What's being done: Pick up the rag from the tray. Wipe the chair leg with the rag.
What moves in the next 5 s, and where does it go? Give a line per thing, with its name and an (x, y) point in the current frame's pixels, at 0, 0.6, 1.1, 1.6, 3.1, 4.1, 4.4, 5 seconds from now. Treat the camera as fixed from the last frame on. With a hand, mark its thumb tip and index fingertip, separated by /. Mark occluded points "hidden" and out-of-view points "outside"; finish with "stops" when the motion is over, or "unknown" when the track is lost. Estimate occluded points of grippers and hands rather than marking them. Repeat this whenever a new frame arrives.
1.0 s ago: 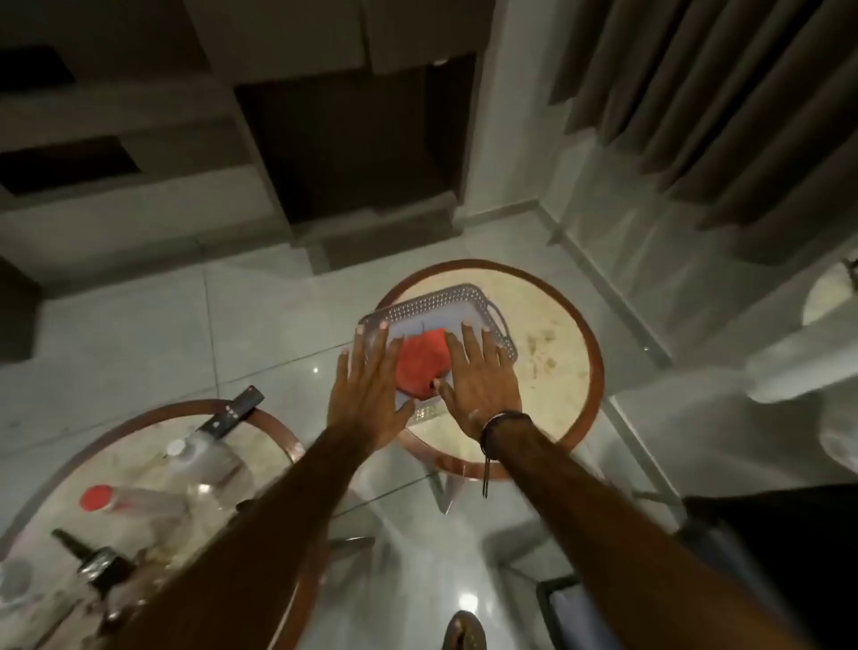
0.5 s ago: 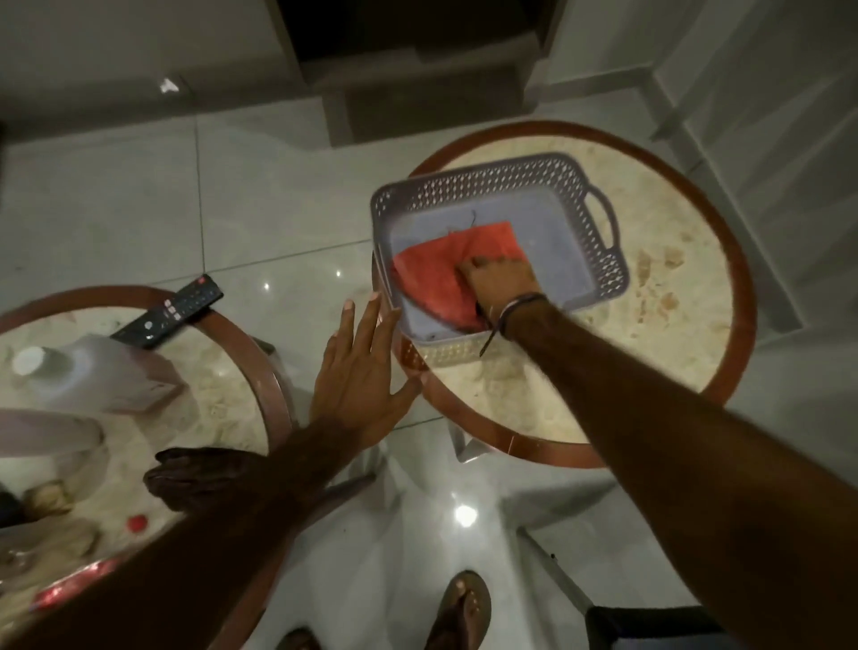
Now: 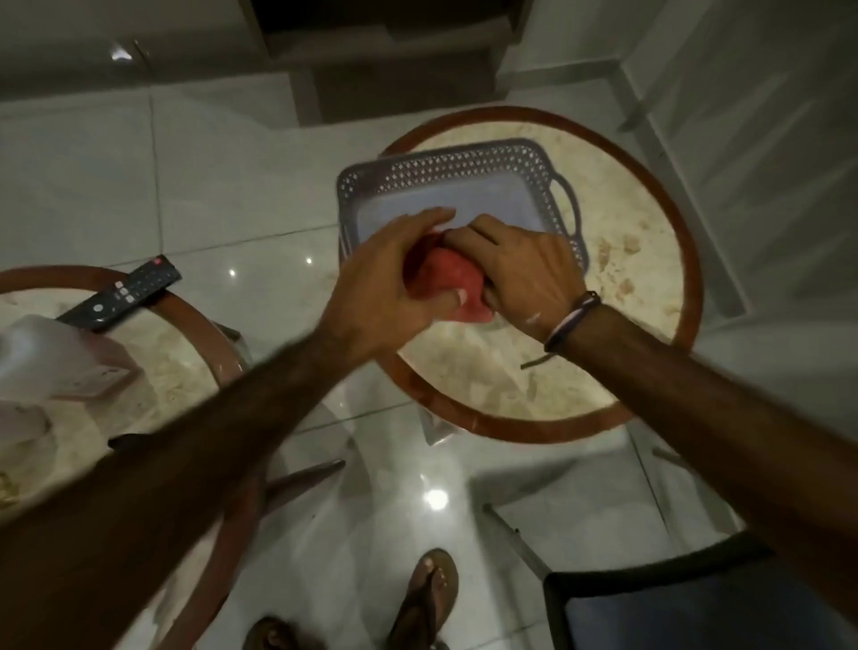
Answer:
red rag: (448, 279) (460, 552) (537, 579) (549, 577) (535, 552) (482, 526) (497, 492) (752, 495)
left hand: (467, 298)/(451, 213) (479, 548)/(476, 511) (530, 601)/(563, 542) (559, 603)/(555, 564) (535, 563)/(552, 544) (488, 542)/(503, 508) (527, 513)/(532, 471) (767, 511)/(773, 480)
right hand: (456, 265)/(440, 231) (595, 536)/(610, 501) (604, 570)/(602, 548) (604, 569)/(601, 552) (606, 570)/(600, 556) (602, 574)/(599, 558) (717, 554)/(710, 541) (739, 544)/(729, 531)

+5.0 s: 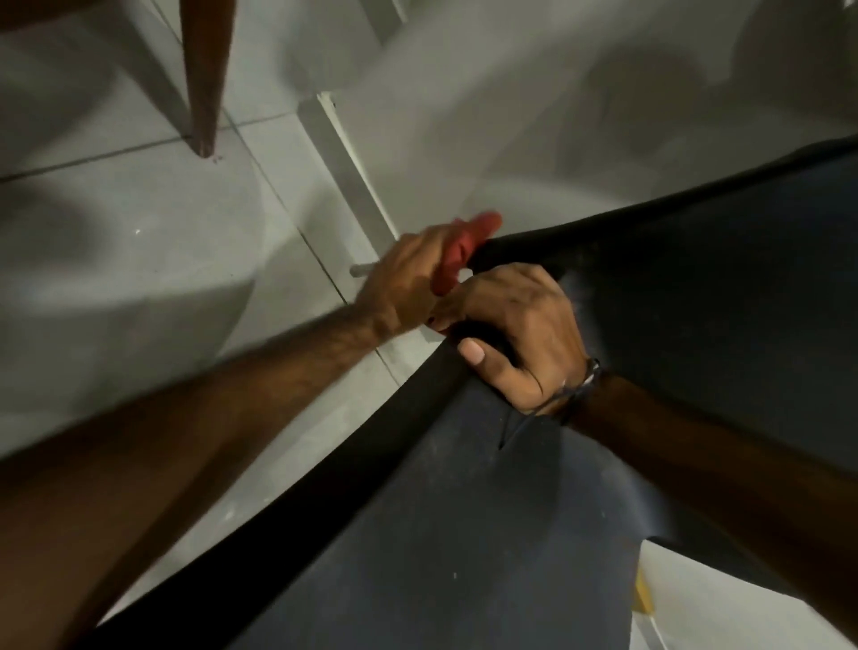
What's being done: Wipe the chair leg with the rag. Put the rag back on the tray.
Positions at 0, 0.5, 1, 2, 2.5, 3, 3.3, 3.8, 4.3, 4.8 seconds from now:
red rag: (460, 251) (454, 255) (406, 268) (414, 265) (457, 251) (401, 266) (376, 268) (371, 268) (457, 255) (436, 208)
left hand: (478, 270)/(480, 224) (462, 276)/(460, 237) (425, 277)/(430, 261) (425, 274)/(425, 246) (469, 267)/(467, 219) (416, 272)/(420, 254) (381, 269)/(395, 258) (380, 251)/(365, 283) (466, 274)/(462, 231) (440, 189)/(454, 206)
right hand: (462, 324)/(440, 316) (461, 323)/(433, 316) (460, 322)/(436, 307) (457, 324)/(440, 300) (464, 311)/(450, 290) (468, 307)/(448, 300) (468, 309)/(448, 303) (470, 306)/(450, 301) (461, 300)/(451, 296) (421, 272)/(479, 183)

